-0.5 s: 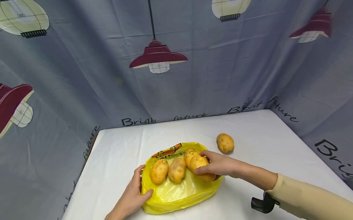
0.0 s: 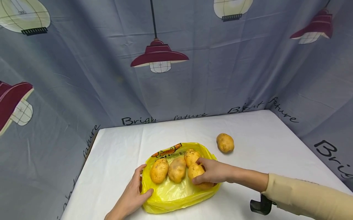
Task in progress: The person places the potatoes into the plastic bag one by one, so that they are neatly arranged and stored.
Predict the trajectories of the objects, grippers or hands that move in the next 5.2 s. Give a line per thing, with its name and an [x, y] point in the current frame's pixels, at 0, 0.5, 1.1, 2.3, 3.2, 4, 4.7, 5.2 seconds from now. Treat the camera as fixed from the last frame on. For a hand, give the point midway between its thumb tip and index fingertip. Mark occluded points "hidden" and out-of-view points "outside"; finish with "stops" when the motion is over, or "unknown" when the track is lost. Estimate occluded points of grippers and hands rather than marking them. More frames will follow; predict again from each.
large yellow potato: [201, 176] [200, 183] [200, 185] [204, 185] stops
right hand: [198, 173] [199, 185] [200, 188] [200, 167] [230, 159] [249, 145] [227, 139] [224, 140]

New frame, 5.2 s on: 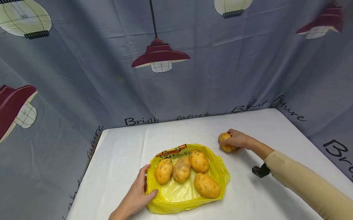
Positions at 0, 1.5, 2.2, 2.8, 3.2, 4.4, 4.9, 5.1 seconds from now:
yellow potato: [227, 142] [206, 152] [190, 173] [185, 189] [183, 193] [179, 198] stops
right hand: [228, 140] [205, 151] [191, 175] [186, 191] [186, 195] [183, 205] stops

